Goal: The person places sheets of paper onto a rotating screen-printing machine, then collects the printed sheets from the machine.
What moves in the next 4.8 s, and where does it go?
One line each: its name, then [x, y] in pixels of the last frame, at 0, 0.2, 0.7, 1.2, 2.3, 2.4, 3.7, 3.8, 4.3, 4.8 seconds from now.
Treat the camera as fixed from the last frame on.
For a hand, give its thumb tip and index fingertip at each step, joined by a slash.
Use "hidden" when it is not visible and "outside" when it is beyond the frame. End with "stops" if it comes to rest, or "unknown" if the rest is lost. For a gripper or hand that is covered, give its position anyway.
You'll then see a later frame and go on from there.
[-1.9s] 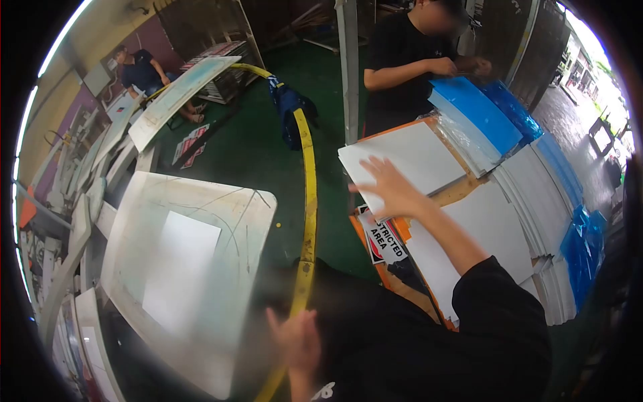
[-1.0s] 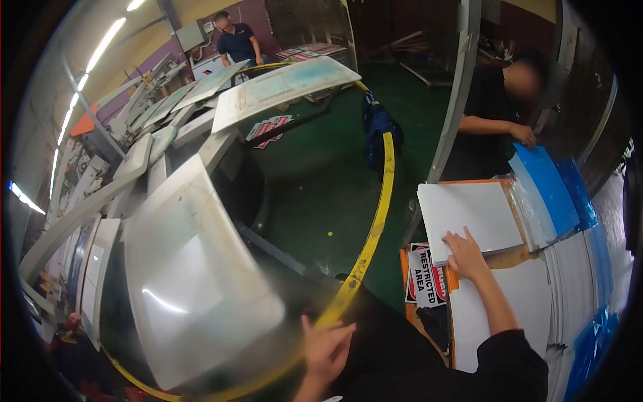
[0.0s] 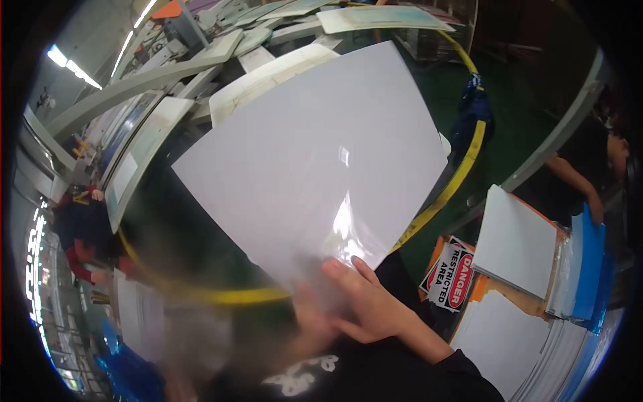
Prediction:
glossy white paper sheet: [313, 166] [268, 172] [251, 137] [242, 155] [235, 163] [234, 163] [224, 157] [222, 155] [249, 150] [136, 176]
left hand: [299, 282]/[324, 265] [259, 264]/[272, 249] [238, 176]/[229, 166] [249, 198]/[229, 181] [248, 199]/[231, 182] [249, 199]/[231, 182] [246, 198]/[228, 183] [247, 199]/[231, 183] [241, 194]/[247, 186] [193, 231]/[187, 227]
right hand: [325, 333]/[306, 274] [347, 256]/[395, 182] [354, 132]/[376, 112] [325, 147]/[343, 116] [327, 150]/[345, 123] [327, 150]/[346, 123] [327, 151]/[328, 131] [325, 151]/[326, 139] [326, 153]/[328, 141] [374, 212]/[375, 183]

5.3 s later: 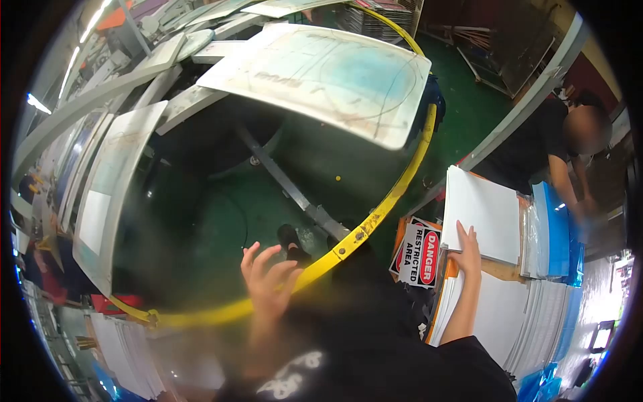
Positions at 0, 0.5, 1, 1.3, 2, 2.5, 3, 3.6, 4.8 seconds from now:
glossy white paper sheet: [484, 214] [501, 210] [424, 163] [289, 172] [208, 160] [203, 171] [198, 174] [195, 172] [82, 212]
left hand: [296, 272]/[291, 266] [361, 296]/[361, 288] [401, 256]/[405, 234] [286, 252]/[286, 230] [206, 214]/[188, 193] [205, 221]/[189, 200] [207, 219]/[188, 201] [204, 219]/[188, 201] [340, 302]/[352, 290]
right hand: [450, 257]/[461, 222] [505, 243]/[505, 228] [416, 262]/[430, 236] [415, 190]/[441, 158] [293, 153]/[320, 124] [286, 160]/[311, 129] [284, 162]/[309, 132] [281, 164]/[305, 135] [441, 250]/[456, 224]

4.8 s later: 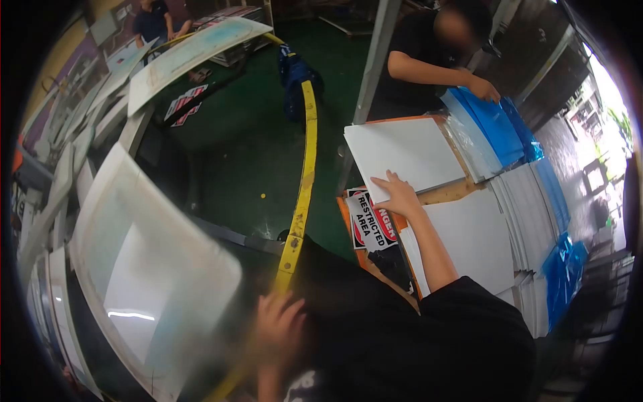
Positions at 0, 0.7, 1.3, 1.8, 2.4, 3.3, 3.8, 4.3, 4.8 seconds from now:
glossy white paper sheet: [404, 156] [413, 152] [363, 159] [229, 230] [147, 233] [152, 244] [153, 244] [162, 230] [162, 230]
left hand: [300, 318]/[302, 302] [345, 315]/[349, 298] [366, 281]/[353, 248] [220, 331]/[201, 313] [154, 303]/[134, 292] [160, 305]/[141, 298] [159, 306]/[143, 300] [155, 306]/[138, 279] [189, 295]/[182, 276]
right hand: [377, 210]/[377, 179] [411, 183]/[400, 167] [379, 273]/[372, 263] [298, 203]/[313, 157] [183, 214]/[184, 171] [185, 219]/[182, 178] [187, 217]/[186, 176] [226, 226]/[202, 185] [390, 208]/[367, 192]

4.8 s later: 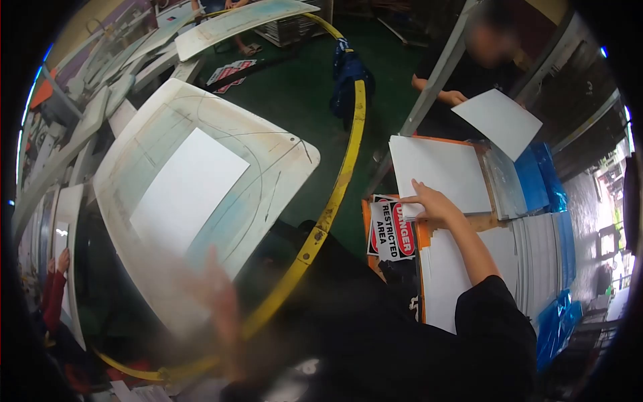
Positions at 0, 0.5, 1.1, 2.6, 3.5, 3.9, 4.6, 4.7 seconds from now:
glossy white paper sheet: [440, 174] [440, 174] [452, 168] [246, 230] [169, 202] [168, 208] [166, 216] [166, 217]
left hand: [210, 265]/[208, 246] [262, 280]/[276, 261] [377, 288]/[377, 255] [208, 311]/[183, 297] [168, 266]/[141, 248] stops
right hand: [419, 225]/[402, 204] [419, 219]/[404, 194] [452, 238]/[452, 216] [345, 228]/[356, 193] [213, 184]/[226, 148] [213, 183]/[223, 153] [215, 186]/[224, 158] [213, 188]/[223, 161]

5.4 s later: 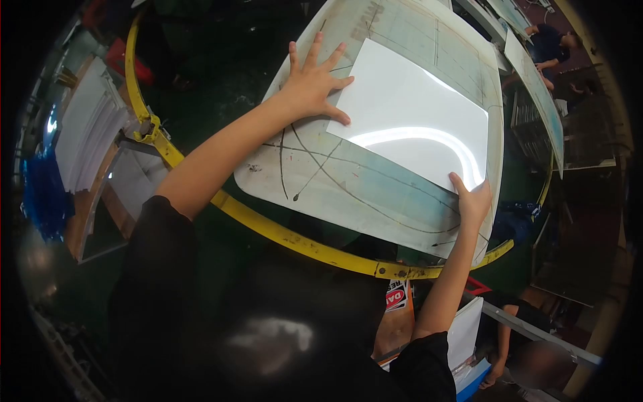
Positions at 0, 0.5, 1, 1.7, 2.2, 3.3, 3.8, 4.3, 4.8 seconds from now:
glossy white paper sheet: [412, 117] [420, 121] [434, 132] [469, 207] [469, 207] [469, 207] [469, 207] hidden hidden
glossy white paper sheet: [464, 332] [464, 332] [464, 332] [464, 332] [464, 332] [458, 309] [460, 215] [430, 117] [415, 118]
left hand: [344, 125]/[349, 81] [344, 124]/[349, 80] [343, 123]/[350, 81] [369, 337]/[397, 332] [376, 366]/[398, 366] [431, 374]/[429, 369] [417, 257]/[429, 237] [363, 118]/[366, 67] [349, 123]/[347, 75]
right hand: [453, 176]/[478, 176] [452, 175]/[474, 181] [448, 173]/[476, 178] [422, 339]/[442, 323] [432, 350]/[450, 339] [431, 398]/[476, 394] [484, 307]/[496, 296] [485, 175]/[502, 173] [462, 168]/[488, 165]

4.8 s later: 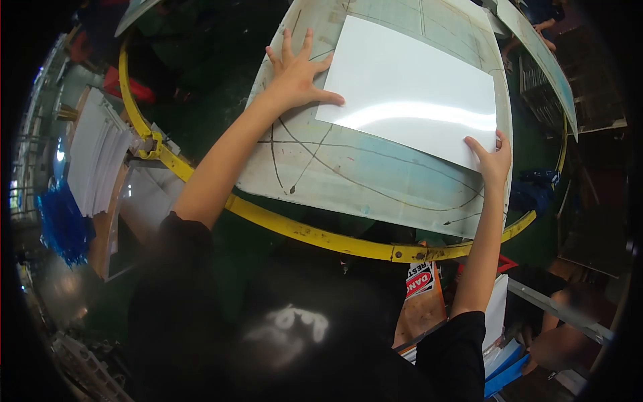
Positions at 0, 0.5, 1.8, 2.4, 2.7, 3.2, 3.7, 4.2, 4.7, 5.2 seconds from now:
glossy white paper sheet: [412, 92] [406, 92] [448, 122] stops
glossy white paper sheet: [412, 383] [412, 383] [412, 383] [412, 383] [410, 385] [425, 389] [469, 329] [454, 269] [453, 245] [495, 134]
left hand: [338, 107]/[330, 60] [343, 106]/[330, 62] [428, 274]/[452, 214] [415, 389]/[451, 374] [394, 366]/[405, 353] [425, 373]/[428, 369] [405, 311]/[419, 298] [319, 281]/[319, 256] [348, 245]/[344, 219] [425, 124]/[423, 66]
right hand: [468, 137]/[496, 132] [464, 139]/[492, 132] [479, 294]/[508, 270] [396, 370]/[419, 377] [396, 369]/[413, 385] [414, 384]/outside [477, 394]/[480, 376] [472, 341]/[467, 330] [493, 316]/[496, 313] [565, 206]/[571, 207]

